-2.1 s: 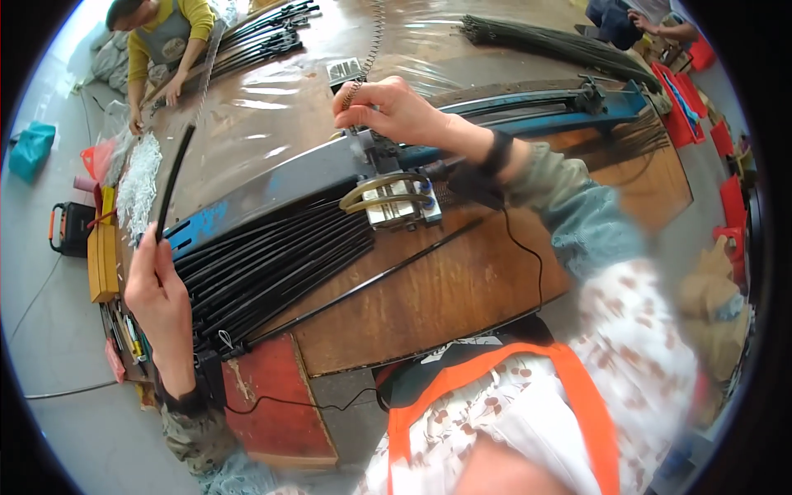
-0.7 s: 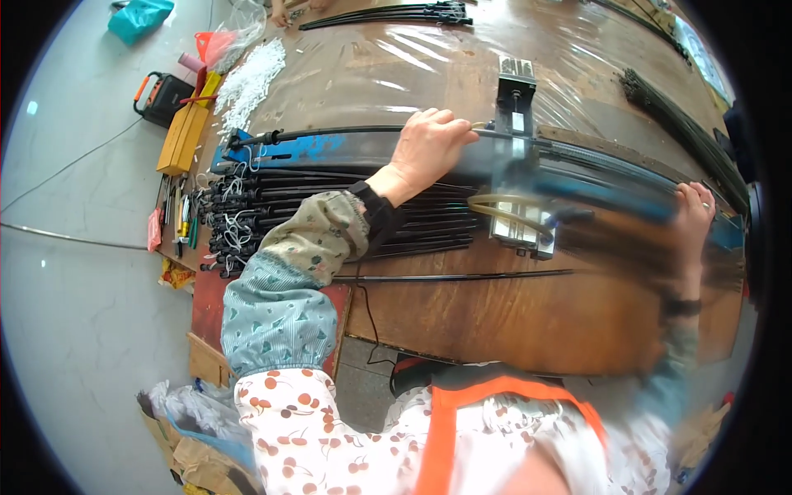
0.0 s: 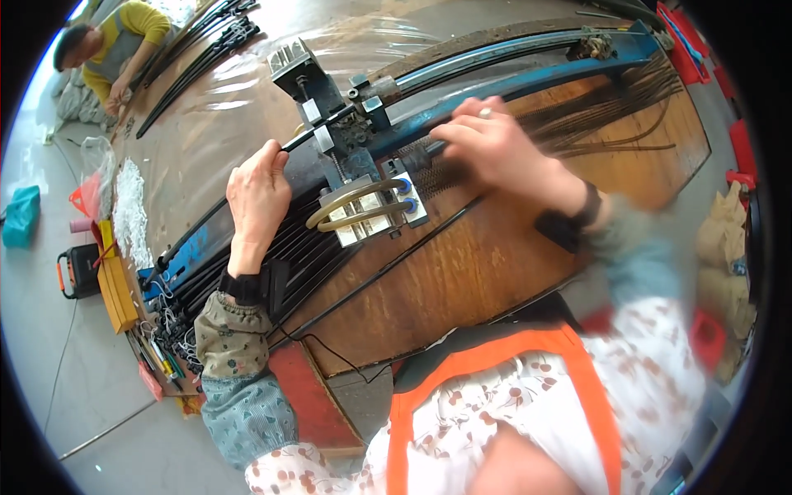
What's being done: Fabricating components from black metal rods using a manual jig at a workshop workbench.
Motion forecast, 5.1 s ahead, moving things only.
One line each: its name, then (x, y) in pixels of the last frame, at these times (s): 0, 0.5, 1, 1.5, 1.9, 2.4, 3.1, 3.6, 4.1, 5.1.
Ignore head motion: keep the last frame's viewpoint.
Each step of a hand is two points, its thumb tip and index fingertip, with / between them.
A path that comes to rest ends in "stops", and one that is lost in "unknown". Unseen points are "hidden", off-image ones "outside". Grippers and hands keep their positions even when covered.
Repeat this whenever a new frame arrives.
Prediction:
black metal rod: (235, 192) (175, 181) (183, 117) stops
black metal rod: (377, 275) (377, 275) (345, 298) (322, 282) (95, 272) (149, 309) (209, 209) (214, 204) (219, 201) (176, 198)
long coil spring: hidden (539, 154) (554, 165) (603, 155) (453, 54) (203, 14) (471, 45) (448, 68) hidden hidden
left hand: (280, 153)/(273, 162) (210, 178)/(207, 168) (376, 283)/(385, 256) (351, 285)/(371, 243) (98, 280)/(87, 265) (143, 310)/(134, 299) (276, 153)/(265, 157) (281, 153)/(274, 161) (274, 154)/(268, 157) (322, 292)/(313, 291)
right hand: (454, 150)/(442, 134) (468, 200)/(465, 196) (514, 184)/(507, 179) (496, 204)/(495, 182) (463, 80)/(454, 74) (275, 157)/(285, 144) (568, 31)/(565, 26) (549, 65)/(537, 46) (467, 155)/(459, 131) (486, 261)/(473, 256)

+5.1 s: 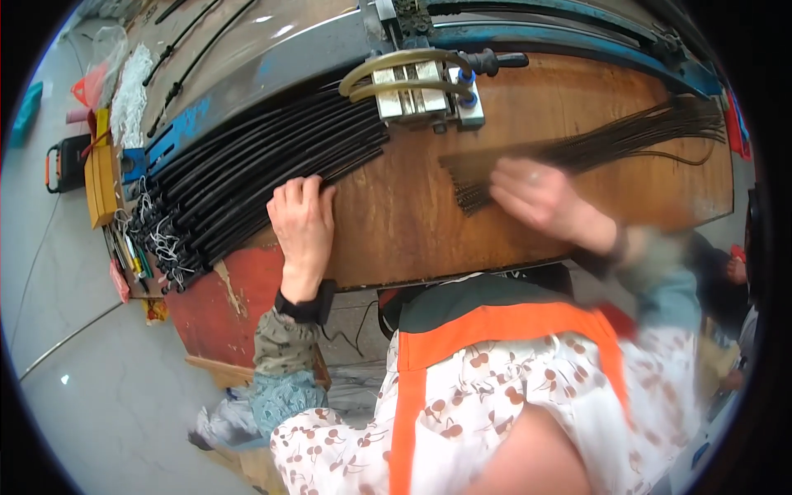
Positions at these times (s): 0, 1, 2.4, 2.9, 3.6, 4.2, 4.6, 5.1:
black metal rod: (278, 210) (367, 248) (354, 196) stops
black metal rod: hidden hidden (311, 208) (347, 237) (363, 233) (337, 255) (360, 237) (360, 237)
black metal rod: hidden hidden hidden (291, 194) (291, 194) (291, 194) (292, 190) (333, 216)
long coil spring: hidden (599, 177) (575, 91) stops
left hand: (330, 186)/(321, 182) (411, 226)/(412, 214) (343, 187)/(344, 170) (381, 213)/(386, 187) (393, 217)/(396, 197) (421, 216)/(418, 204) (336, 171)/(349, 146) (343, 224)/(365, 185)
right hand: (514, 197)/(504, 186) (480, 210)/(471, 180) (499, 187)/(479, 178) (469, 170)/(461, 158) (474, 178)/(476, 167) (479, 186)/(476, 181) (473, 159)/(470, 145) (473, 164)/(464, 151)

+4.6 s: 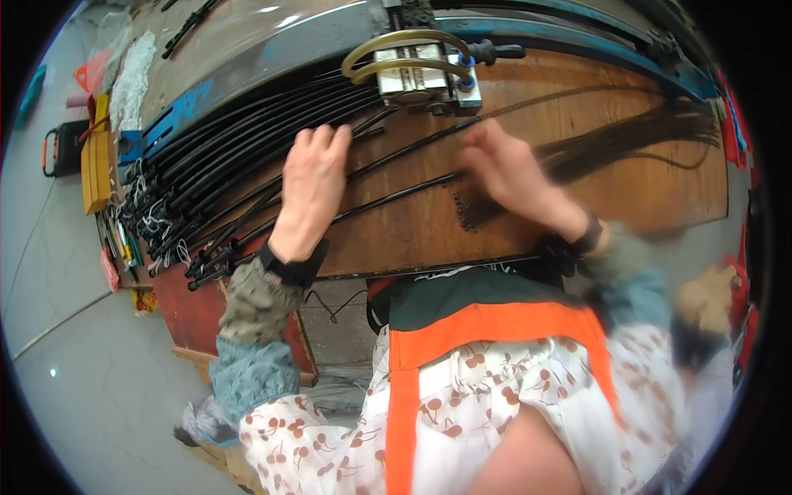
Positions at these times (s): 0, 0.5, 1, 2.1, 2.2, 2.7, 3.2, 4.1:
black metal rod: (285, 179) (324, 206) (306, 215) hidden hidden hidden hidden hidden
black metal rod: hidden (270, 185) (270, 185) (274, 205) (318, 210) (337, 220) (348, 213) hidden
black metal rod: hidden hidden hidden (301, 162) (301, 162) (301, 162) (291, 165) (392, 203)
left hand: (329, 161)/(344, 136) (334, 213)/(358, 173) (354, 178)/(363, 157) (311, 186)/(329, 156) (358, 187)/(380, 154) (440, 191)/(447, 164) (315, 151)/(315, 137) (399, 199)/(419, 171)
right hand: (465, 152)/(463, 139) (465, 157)/(456, 143) (476, 163)/(446, 149) (484, 190)/(479, 177) (469, 177)/(468, 161) (487, 179)/(467, 156) (509, 211)/(500, 202) (484, 173)/(478, 152)

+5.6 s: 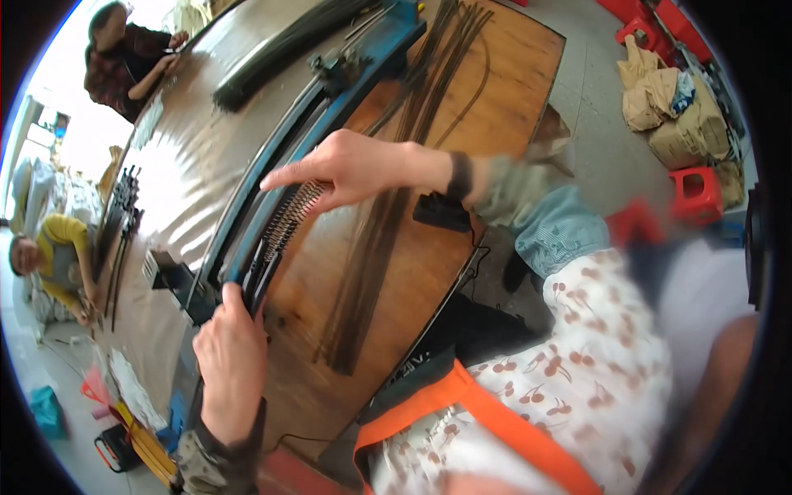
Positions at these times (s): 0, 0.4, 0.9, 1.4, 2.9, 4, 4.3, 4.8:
bundle of black rods with springs: (241, 316) (229, 240) (242, 259) (244, 254) (335, 382) (355, 404) (368, 395) (368, 395)
black metal rod: hidden hidden hidden hidden hidden hidden (315, 405) (281, 407)
long coil spring: hidden hidden hidden hidden hidden (444, 201) (425, 190) (395, 215)
left hand: (250, 318)/(230, 313) (263, 220)/(249, 201) (265, 229)/(256, 212) (284, 214)/(265, 204) (386, 306)/(382, 305) (371, 364)/(362, 358) (338, 366)/(330, 357) (320, 345)/(318, 341)
right hand: (315, 193)/(278, 179) (366, 93)/(355, 81) (371, 105)/(359, 86) (356, 147)/(352, 136) (451, 216)/(436, 205) (405, 282)/(399, 273) (395, 266)/(388, 257) (383, 247)/(387, 247)

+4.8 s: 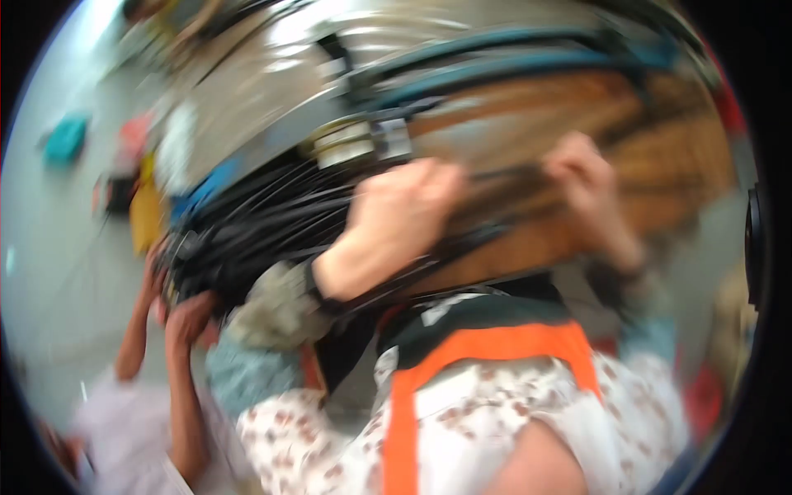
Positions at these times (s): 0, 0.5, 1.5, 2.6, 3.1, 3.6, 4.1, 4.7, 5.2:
black metal rod: (353, 217) (310, 194) (166, 225) (274, 117) (282, 122) (271, 132) (272, 131) hidden hidden
long coil spring: (582, 155) (570, 160) outside (505, 24) (500, 34) (433, 50) hidden hidden hidden
long coil spring: hidden hidden hidden hidden hidden hidden hidden (563, 222) (568, 158)
left hand: (441, 193)/(443, 187) (421, 193)/(434, 164) (163, 203)/(155, 179) (319, 93)/(314, 94) (334, 94)/(331, 92) (327, 92)/(320, 97) (318, 85)/(316, 88) (249, 197)/(243, 192) (364, 251)/(380, 222)
right hand: (554, 167)/(554, 171) (547, 164)/(539, 139) (307, 74)/(307, 70) (587, 24)/(587, 24) (584, 35)/(584, 33) (520, 100)/(511, 78) (463, 113)/(459, 99) (505, 252)/(486, 244) (511, 182)/(500, 177)

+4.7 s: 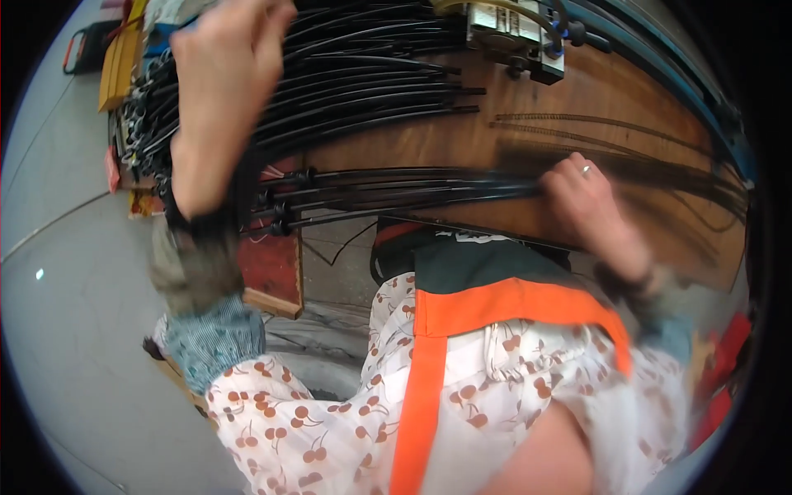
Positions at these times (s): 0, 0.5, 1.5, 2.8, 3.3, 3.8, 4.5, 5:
black metal rod: hidden (462, 147) hidden outside outside outside hidden hidden
long coil spring: (631, 204) (663, 159) outside (626, 23) outside hidden hidden hidden
left hand: (296, 21)/(289, 12) (445, 139)/(483, 114) unknown
right hand: (562, 198)/(553, 183) (608, 143)/(603, 133) outside (702, 84)/(702, 82) (673, 65)/(671, 41) (589, 63)/(585, 42) (550, 185)/(544, 168) (515, 161)/(522, 158)

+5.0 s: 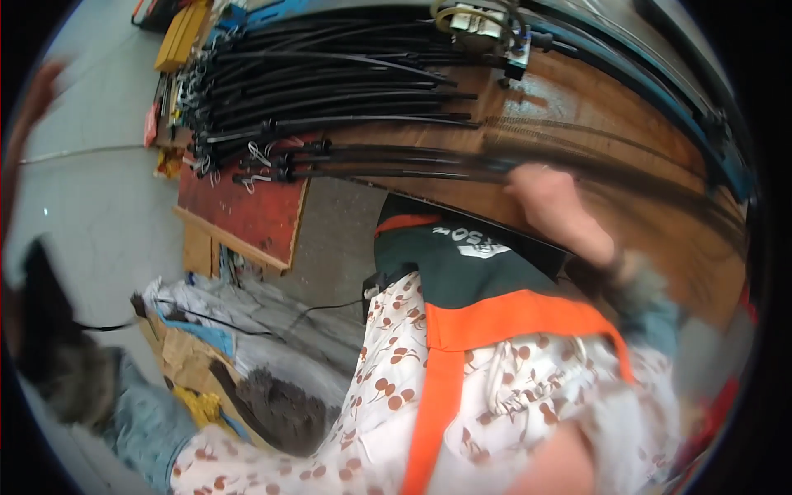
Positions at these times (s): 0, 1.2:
black metal rod: (377, 174) (400, 52)
left hand: (75, 127)/(62, 112) (441, 56)/(488, 40)
right hand: (516, 188)/(522, 185) (611, 101)/(608, 107)

